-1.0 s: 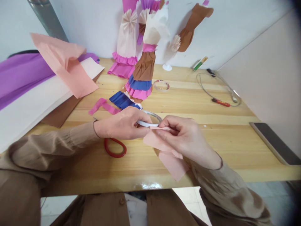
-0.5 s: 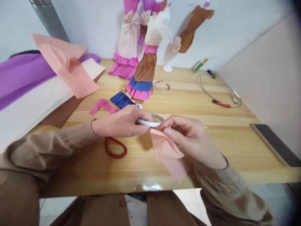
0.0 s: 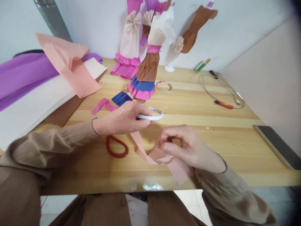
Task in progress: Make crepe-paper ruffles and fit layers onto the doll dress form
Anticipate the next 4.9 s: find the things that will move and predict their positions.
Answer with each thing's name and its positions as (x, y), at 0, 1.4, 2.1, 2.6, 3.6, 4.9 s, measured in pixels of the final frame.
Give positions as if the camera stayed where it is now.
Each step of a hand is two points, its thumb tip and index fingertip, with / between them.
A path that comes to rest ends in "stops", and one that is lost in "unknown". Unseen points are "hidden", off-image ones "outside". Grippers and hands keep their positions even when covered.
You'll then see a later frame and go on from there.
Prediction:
white double-sided tape roll: (150, 114) hidden (148, 123) (144, 115) (139, 119) (136, 117)
peach crepe-paper strip: (162, 157) (173, 165) (166, 162) (175, 176) (153, 144) (146, 142)
right hand: (155, 143)/(164, 150) (157, 139)/(152, 143) (145, 144)/(154, 144) (168, 150)/(173, 150) (147, 125)/(153, 131) (143, 125)/(149, 132)

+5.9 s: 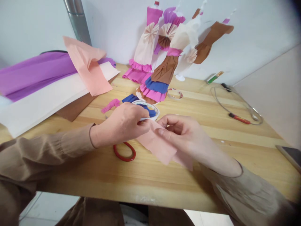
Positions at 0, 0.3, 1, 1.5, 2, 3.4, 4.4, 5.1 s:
white double-sided tape roll: (144, 111) (145, 114) (143, 121) (147, 122) (147, 127) (154, 132) (154, 134) (153, 132)
peach crepe-paper strip: (161, 145) (163, 148) (158, 154) (160, 159) (159, 167) (166, 165) (169, 167) (165, 163)
left hand: (140, 121)/(135, 127) (139, 124)/(135, 128) (141, 133)/(133, 137) (146, 134)/(137, 143) (148, 137)/(143, 153) (159, 142)/(146, 155) (160, 146)/(146, 159) (157, 142)/(141, 152)
right hand: (154, 129)/(162, 135) (161, 134)/(163, 137) (157, 136)/(160, 143) (158, 140)/(159, 150) (160, 146)/(162, 158) (168, 151)/(161, 153) (163, 147)/(171, 157) (167, 153)/(169, 160)

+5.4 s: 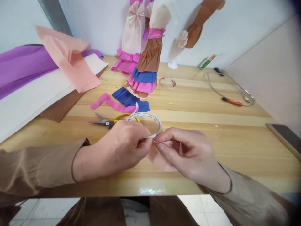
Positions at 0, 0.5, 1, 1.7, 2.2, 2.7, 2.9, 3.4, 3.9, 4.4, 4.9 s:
left hand: (147, 135)/(132, 149) (147, 137)/(133, 151) (148, 138)/(134, 151) (148, 138)/(135, 153) (149, 139)/(136, 154) (150, 139)/(137, 152) (148, 136)/(133, 149) (147, 136)/(133, 148) (148, 137)/(133, 150) (149, 138)/(135, 152) (149, 140)/(135, 153)
right hand: (159, 143)/(157, 147) (156, 139)/(163, 148) (158, 139)/(166, 148) (159, 142)/(162, 150) (157, 140)/(164, 148) (158, 139)/(167, 147) (159, 137)/(166, 145) (158, 139)/(168, 146) (159, 139)/(162, 149) stops

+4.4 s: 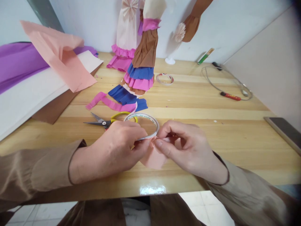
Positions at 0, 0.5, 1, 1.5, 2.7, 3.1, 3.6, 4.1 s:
white double-sided tape roll: (142, 127) (142, 128) (140, 125) (141, 125) (165, 112) (155, 114) (155, 112) (150, 119)
peach crepe-paper strip: (153, 157) (153, 157) (152, 156) (153, 156) (176, 140) (168, 146) (169, 145) (164, 150)
left hand: (146, 137)/(132, 153) (146, 139)/(132, 153) (148, 136)/(132, 152) (146, 136)/(133, 151) (158, 159)/(141, 168) (162, 159)/(152, 168) (156, 141)/(146, 145) (150, 136)/(149, 135)
right hand: (155, 138)/(163, 146) (155, 138)/(162, 147) (155, 139)/(160, 149) (155, 139)/(157, 147) (171, 127)/(177, 129) (164, 131)/(169, 130) (163, 126)/(167, 127) (157, 133)/(161, 135)

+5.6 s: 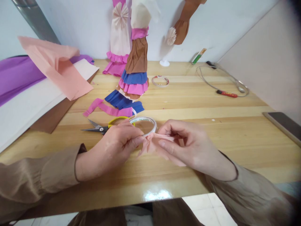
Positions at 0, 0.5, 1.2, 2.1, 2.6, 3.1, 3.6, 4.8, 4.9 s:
peach crepe-paper strip: (157, 147) (156, 146) (156, 145) (164, 153) (161, 156) (158, 146) (158, 148) (164, 157) (162, 158)
left hand: (144, 136)/(135, 154) (143, 136)/(135, 152) (145, 139)/(137, 152) (146, 145)/(139, 156) (148, 140)/(141, 151) (145, 138)/(137, 148) (148, 140)/(142, 149) stops
right hand: (155, 137)/(163, 144) (156, 136)/(159, 144) (155, 136)/(161, 146) (153, 142)/(157, 141) (151, 143)/(146, 133) (154, 140)/(154, 123) (152, 140)/(160, 146) (155, 140)/(159, 147) (154, 142)/(157, 148)

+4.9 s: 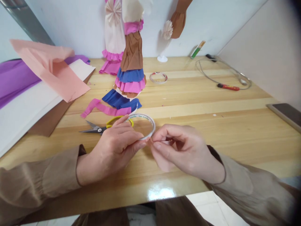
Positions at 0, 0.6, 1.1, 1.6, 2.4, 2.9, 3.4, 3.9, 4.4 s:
white double-sided tape roll: (141, 127) (142, 129) (146, 127) (145, 128) (136, 123) (139, 123) (139, 124) (140, 126) (140, 128)
peach crepe-paper strip: (161, 158) (161, 157) (163, 156) (162, 155) (152, 147) (162, 152) (157, 150) (160, 153) (159, 155)
left hand: (145, 140)/(142, 147) (146, 144)/(142, 152) (142, 143)/(143, 147) (142, 142)/(147, 143) (139, 138)/(135, 147) (140, 135)/(136, 146) (141, 135)/(137, 145) (145, 138)/(138, 149) (147, 141)/(139, 152)
right hand: (153, 141)/(156, 148) (151, 140)/(162, 146) (156, 139)/(165, 138) (155, 137)/(158, 140) (149, 138)/(154, 126) (150, 135)/(160, 139) (151, 139)/(153, 146) (152, 135)/(165, 144) (151, 135)/(164, 144)

